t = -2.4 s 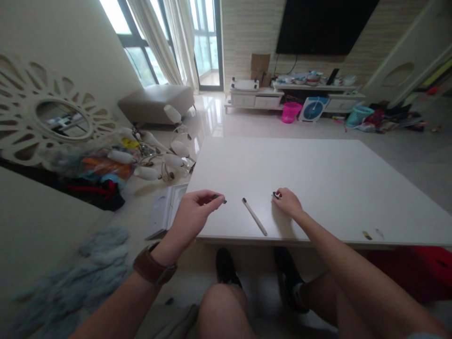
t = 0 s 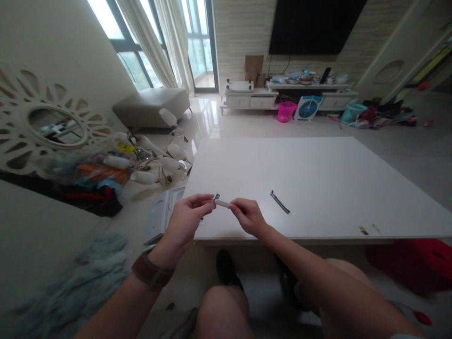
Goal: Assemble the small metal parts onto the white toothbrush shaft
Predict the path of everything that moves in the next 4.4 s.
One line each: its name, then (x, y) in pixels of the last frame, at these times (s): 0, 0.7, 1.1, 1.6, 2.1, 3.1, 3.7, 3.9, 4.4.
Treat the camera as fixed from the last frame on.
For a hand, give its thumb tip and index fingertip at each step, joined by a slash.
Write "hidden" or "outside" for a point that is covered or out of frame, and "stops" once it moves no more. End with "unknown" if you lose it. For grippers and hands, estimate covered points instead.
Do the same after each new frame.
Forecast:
white toothbrush with dark bristles: (232, 207) (234, 205) (235, 203) (232, 206) (224, 209) (210, 213) (225, 200) (226, 206) (228, 203)

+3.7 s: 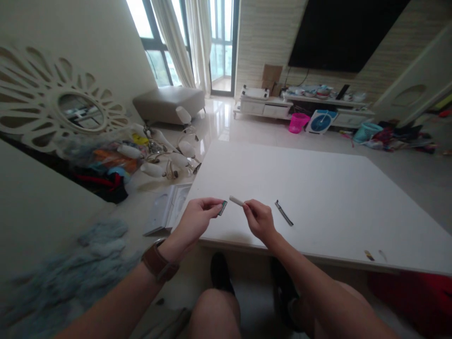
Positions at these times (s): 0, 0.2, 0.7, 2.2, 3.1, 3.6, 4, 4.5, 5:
white toothbrush with dark bristles: (244, 205) (240, 213) (240, 210) (245, 203) (240, 208) (244, 205) (233, 216) (230, 223) (235, 214)
left hand: (228, 205)/(228, 205) (227, 206)/(226, 204) (226, 206)/(226, 204) (225, 207)/(223, 204) (223, 206)/(221, 204) (223, 205)/(221, 203) (222, 204)/(219, 202) (222, 205)/(219, 202) (223, 208)/(222, 205)
right hand: (245, 207)/(242, 212) (239, 215)/(239, 220) (240, 212)/(240, 216) (243, 206)/(239, 209) (236, 210)/(235, 214) (245, 207)/(238, 205) (233, 219)/(227, 218) (231, 222)/(227, 224) (236, 212)/(234, 217)

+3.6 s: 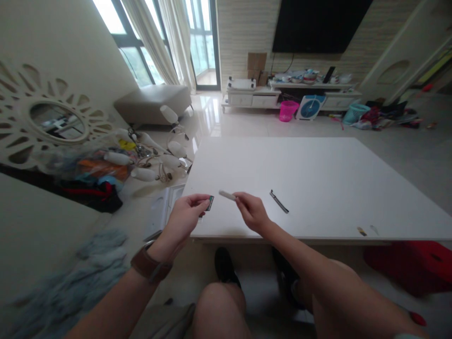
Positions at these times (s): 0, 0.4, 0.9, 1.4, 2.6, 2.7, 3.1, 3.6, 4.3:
white toothbrush with dark bristles: (236, 199) (227, 211) (224, 218) (228, 209) (230, 205) (239, 196) (236, 201) (226, 215) (231, 207)
right hand: (238, 201)/(231, 200) (227, 214)/(221, 214) (225, 217)/(222, 219) (229, 207)/(228, 212) (231, 205)/(231, 212) (236, 200)/(235, 207) (234, 201)/(233, 208) (225, 214)/(225, 221) (229, 208)/(227, 217)

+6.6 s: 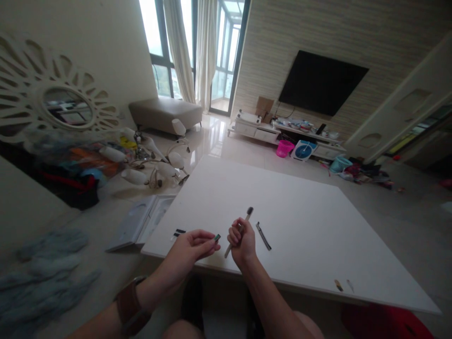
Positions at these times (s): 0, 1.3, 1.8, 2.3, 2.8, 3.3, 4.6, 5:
white toothbrush with dark bristles: (239, 232) (242, 229) (242, 230) (228, 237) (233, 234) (231, 235) stops
left hand: (220, 241)/(216, 240) (220, 240)/(214, 240) (220, 237)/(214, 239) (220, 237)/(214, 238) (216, 235)/(212, 235) (215, 233)/(213, 233) (217, 239)/(215, 235) (216, 231)/(213, 234)
right hand: (239, 218)/(237, 226) (242, 216)/(241, 223) (241, 216)/(239, 219) (222, 224)/(215, 226) (228, 222)/(224, 216) (220, 224)/(219, 227) (215, 230)/(213, 230) (216, 227)/(214, 226)

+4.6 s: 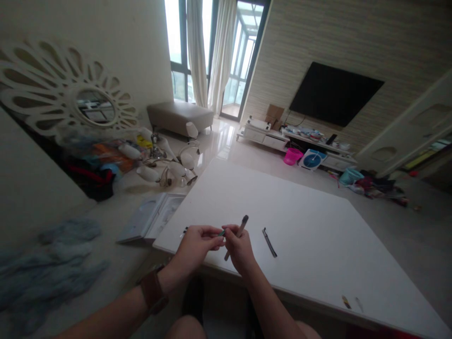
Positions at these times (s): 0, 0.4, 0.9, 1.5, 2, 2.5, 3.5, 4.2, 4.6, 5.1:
white toothbrush with dark bristles: (237, 237) (237, 237) (237, 236) (237, 236) (248, 238) (240, 240) (225, 232) (224, 231) (225, 231) (221, 232)
small green circuit board: (222, 234) (224, 234) (224, 235) (222, 234) (212, 229) (216, 231) (215, 222) stops
left hand: (228, 239)/(225, 234) (228, 230)/(224, 234) (230, 237)/(224, 236) (226, 236)/(226, 235) (214, 226)/(216, 225) (218, 228)/(217, 229) (218, 226)/(216, 224) stops
right hand: (225, 230)/(222, 230) (226, 228)/(224, 227) (226, 229)/(224, 229) (225, 228)/(223, 226) (255, 217)/(243, 216) (230, 227)/(230, 232) (223, 230)/(217, 227) stops

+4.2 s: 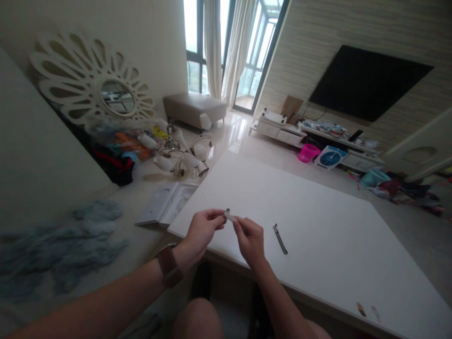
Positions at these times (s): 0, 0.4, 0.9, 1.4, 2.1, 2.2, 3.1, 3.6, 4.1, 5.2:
white toothbrush with dark bristles: (237, 223) (238, 223) (234, 224) (238, 220) (233, 224) (236, 220) (244, 217) (239, 221) (237, 219) (241, 220)
right hand: (235, 221)/(228, 218) (235, 221)/(228, 217) (234, 221)/(227, 218) (237, 219)/(230, 220) (232, 221)/(226, 221) (234, 220)/(228, 219) (243, 214)/(236, 213) (237, 217)/(231, 225) (236, 216)/(230, 223) (241, 216)/(239, 232)

